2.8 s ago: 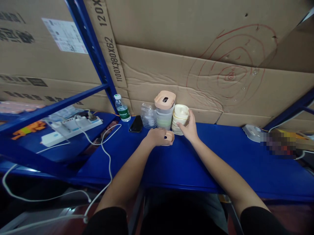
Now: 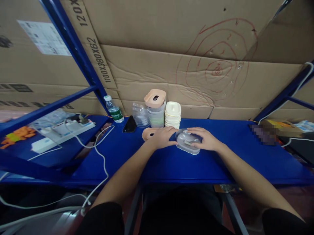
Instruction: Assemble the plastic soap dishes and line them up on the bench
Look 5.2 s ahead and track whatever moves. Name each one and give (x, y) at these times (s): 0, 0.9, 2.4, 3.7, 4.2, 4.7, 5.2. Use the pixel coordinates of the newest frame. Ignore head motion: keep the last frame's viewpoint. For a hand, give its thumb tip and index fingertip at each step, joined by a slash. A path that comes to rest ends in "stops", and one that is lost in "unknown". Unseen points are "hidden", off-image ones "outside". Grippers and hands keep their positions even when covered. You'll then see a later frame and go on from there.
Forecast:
clear plastic soap dish lid: (188, 138) (179, 116) (139, 106) stops
grey slotted soap dish tray: (188, 143) (188, 142) (187, 141) (180, 131) (158, 128) (152, 132) (155, 132)
left hand: (179, 143)/(179, 130) (172, 130)/(167, 125) (168, 126)/(166, 119) (169, 129)/(170, 123) (153, 121)/(151, 124) (147, 126)/(141, 129) (150, 125)/(142, 129)
right hand: (190, 145)/(186, 132) (204, 121)/(200, 117) (187, 155)/(180, 134) (187, 136)/(187, 135) (186, 138)/(186, 127) (186, 138)/(184, 129) (185, 138)/(183, 130)

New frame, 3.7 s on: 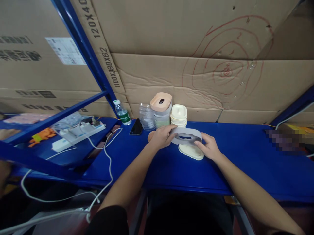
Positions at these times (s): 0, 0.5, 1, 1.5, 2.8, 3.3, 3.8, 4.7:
grey slotted soap dish tray: (186, 136) (164, 132) (158, 136) (161, 135) (158, 135) stops
cream soap dish base: (191, 151) (191, 151) (191, 151) (191, 151) (194, 145) (203, 122) (183, 104) (180, 110)
left hand: (175, 133)/(177, 127) (159, 125)/(157, 127) (153, 129)/(147, 132) (156, 128)/(148, 132) (190, 154)/(190, 147) unknown
right hand: (194, 141)/(194, 140) (193, 143)/(192, 132) (192, 143)/(190, 133) (192, 143)/(190, 134) (196, 139)/(196, 141) (207, 126)/(208, 120) (192, 108)/(193, 103) (186, 105)/(189, 109)

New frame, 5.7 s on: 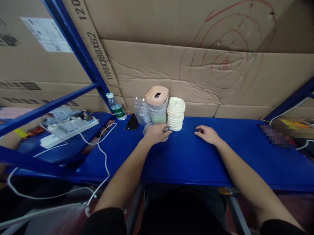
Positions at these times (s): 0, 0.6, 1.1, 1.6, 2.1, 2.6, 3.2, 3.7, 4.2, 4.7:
grey slotted soap dish tray: (153, 131) (153, 131) (153, 131) (153, 131) (153, 131) (153, 131) (153, 131) (153, 131) (157, 129) (184, 126)
cream soap dish base: (177, 104) (177, 104) (177, 104) (177, 104) (186, 108) (198, 111) (193, 142) (190, 146) stops
left hand: (170, 132)/(168, 129) (171, 134)/(167, 133) (171, 134)/(167, 133) (172, 135)/(168, 133) (172, 135)/(168, 133) (172, 136)/(169, 134) (172, 136)/(168, 133) (174, 138)/(168, 133) (169, 130)/(165, 133) (175, 131)/(173, 133)
right hand: (195, 133)/(195, 130) (195, 133)/(195, 130) (195, 131)/(195, 128) (187, 104)/(187, 113) unknown

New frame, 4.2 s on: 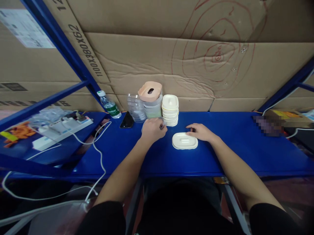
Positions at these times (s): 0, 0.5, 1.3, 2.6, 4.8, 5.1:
clear plastic soap dish lid: (134, 101) (134, 101) (134, 101) (134, 101) hidden (169, 101)
grey slotted soap dish tray: (153, 126) (179, 122) (186, 127) (185, 137) (186, 134) (186, 134)
left hand: (164, 126)/(161, 129) (169, 127)/(168, 128) (176, 132)/(176, 125) (179, 146)/(174, 140) unknown
right hand: (187, 133)/(186, 128) (184, 129)/(182, 124) (194, 123)/(201, 135) (190, 134)/(201, 144) (192, 128)/(200, 134) (196, 122)/(194, 125)

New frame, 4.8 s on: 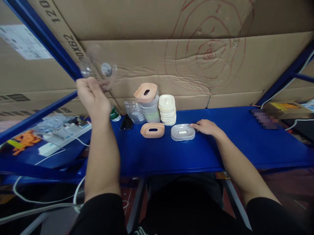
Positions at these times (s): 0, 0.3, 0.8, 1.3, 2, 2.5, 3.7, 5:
clear plastic soap dish lid: hidden (165, 101) (182, 126) (184, 128) (184, 130) (184, 130) (184, 129) (234, 113)
grey slotted soap dish tray: (183, 131) (183, 131) (183, 131) (183, 131) (184, 132) (184, 132) (184, 132) (235, 115)
cream soap dish base: (183, 136) (183, 136) (183, 136) (183, 136) (185, 136) (185, 136) (184, 136) (235, 119)
right hand: (190, 125)/(198, 132) (192, 120)/(191, 123) (190, 124)/(194, 130) (192, 125)/(196, 132) (191, 128)/(198, 133) (192, 129)/(198, 134) (190, 130)/(195, 127) (220, 110)/(224, 105)

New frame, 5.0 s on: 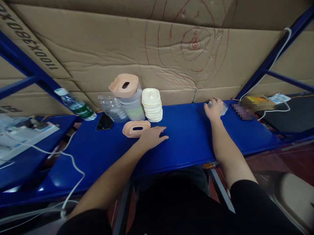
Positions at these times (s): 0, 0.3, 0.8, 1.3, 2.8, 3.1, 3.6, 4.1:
left hand: (168, 136)/(166, 128) (168, 136)/(166, 128) (168, 137)/(167, 128) (162, 126)/(160, 120) (153, 110)/(154, 105) (154, 109)/(154, 104) stops
right hand: (206, 104)/(209, 99) (204, 105)/(208, 102) (201, 109)/(206, 104) (191, 115)/(193, 109) stops

